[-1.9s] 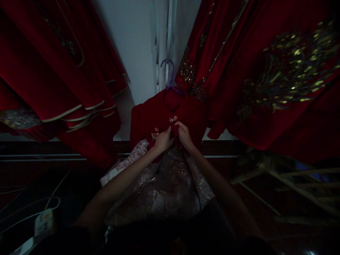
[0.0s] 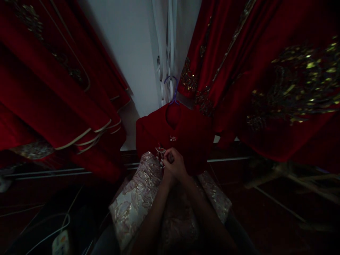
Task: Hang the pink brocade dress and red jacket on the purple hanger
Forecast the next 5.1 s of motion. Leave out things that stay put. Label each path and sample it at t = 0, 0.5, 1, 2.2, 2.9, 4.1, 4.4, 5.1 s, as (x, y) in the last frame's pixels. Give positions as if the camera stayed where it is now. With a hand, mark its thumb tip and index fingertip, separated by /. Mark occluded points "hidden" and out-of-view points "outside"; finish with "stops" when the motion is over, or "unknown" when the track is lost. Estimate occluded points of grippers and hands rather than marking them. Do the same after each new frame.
right hand: (167, 158)/(166, 156) (174, 157)/(176, 148) (174, 159)/(176, 157) (164, 149)/(173, 146) (167, 149)/(169, 146) stops

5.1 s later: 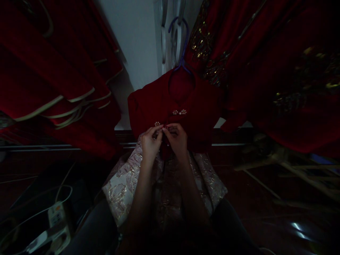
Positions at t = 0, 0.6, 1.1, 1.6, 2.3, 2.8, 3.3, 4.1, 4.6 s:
left hand: (162, 130)/(163, 126) (163, 132)/(162, 129) (159, 131)/(159, 128) (163, 138)/(160, 137) (155, 132)/(151, 129) (168, 149)/(170, 144) (167, 149)/(168, 149) (172, 145)/(168, 149) (168, 147)/(167, 150)
right hand: (165, 129)/(168, 127) (166, 131)/(167, 127) (173, 131)/(174, 128) (171, 138)/(173, 138) (173, 145)/(174, 143) (175, 144)/(175, 141) (172, 146)/(171, 144) (175, 142)/(170, 139) (171, 146)/(171, 140)

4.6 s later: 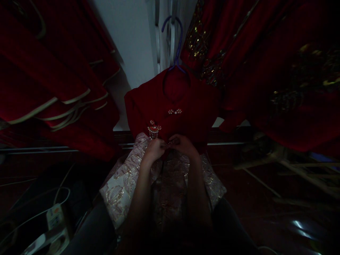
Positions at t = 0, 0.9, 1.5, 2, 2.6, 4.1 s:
left hand: (166, 147)/(165, 150) (166, 143)/(167, 143) stops
right hand: (169, 146)/(169, 141) (169, 142)/(170, 138) (168, 144)/(170, 138) (170, 139)/(172, 137) (172, 141)/(172, 139) (172, 143)/(171, 139)

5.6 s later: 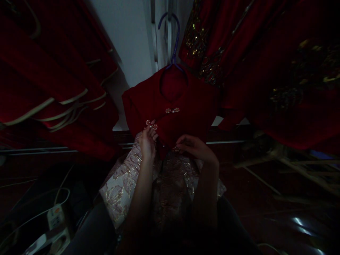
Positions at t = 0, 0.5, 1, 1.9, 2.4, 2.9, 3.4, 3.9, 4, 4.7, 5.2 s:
red jacket: (171, 110) (170, 110) (172, 107) (177, 107) (177, 104) (173, 113) (167, 92) (168, 93) (168, 94) (135, 139) (135, 139)
pink brocade dress: (165, 187) (165, 187) (165, 187) (165, 187) (165, 187) (165, 187) (165, 187) (165, 187) (165, 187) (167, 184) (167, 178)
left hand: (149, 125)/(154, 122) (151, 128)/(154, 125) (172, 117)/(174, 114) (173, 115)/(174, 112) (175, 117)/(177, 116) (166, 114)/(164, 115) (142, 107)/(141, 110) (137, 99)/(137, 95) (135, 101)/(135, 99) (126, 103)/(129, 101) (122, 122)/(122, 122)
right hand: (177, 146)/(177, 145) (175, 149)/(173, 147) (175, 160)/(174, 154) (175, 151)/(173, 148) (174, 151)/(172, 147) (172, 108)/(169, 100) (196, 91)/(196, 95) (204, 84)/(204, 93) (205, 85)/(207, 95) (222, 92)/(220, 92) (225, 105)/(223, 105)

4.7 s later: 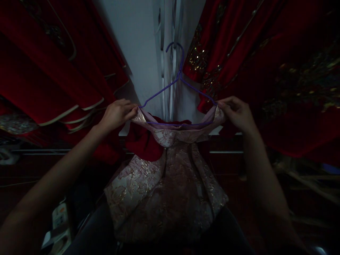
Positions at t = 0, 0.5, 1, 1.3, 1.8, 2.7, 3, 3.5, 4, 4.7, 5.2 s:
left hand: (136, 110)/(138, 109) (131, 127)/(131, 127) (179, 119)/(181, 116) (183, 130)/(182, 128) (172, 141)/(173, 139) (181, 130)/(182, 132) (128, 108)/(132, 111) (126, 109)/(130, 111) (144, 97)/(144, 101) (149, 126)/(147, 124) (147, 132)/(148, 126)
right hand: (220, 103)/(218, 103) (224, 114)/(223, 115) (211, 134)/(210, 135) (213, 131)/(213, 132) (230, 126)/(229, 125) (210, 105)/(209, 105) (214, 101)/(212, 101) stops

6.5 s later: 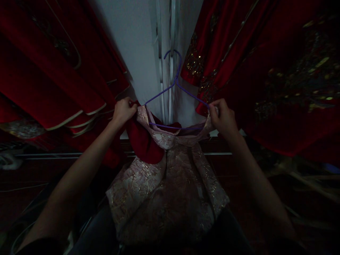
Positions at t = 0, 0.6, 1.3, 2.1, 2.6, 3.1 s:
red jacket: (143, 139) (155, 130) (146, 129) (145, 131) (151, 121) (159, 116)
left hand: (136, 105)/(134, 104) (160, 95)/(157, 93) (147, 100)/(146, 102) (147, 101)/(149, 102) (148, 102)/(148, 104) (147, 98)/(144, 106)
right hand: (210, 107)/(210, 107) (201, 101)/(202, 107) (173, 118)/(173, 117) (171, 121)/(163, 121) (173, 116)/(175, 108) (194, 96)/(193, 92)

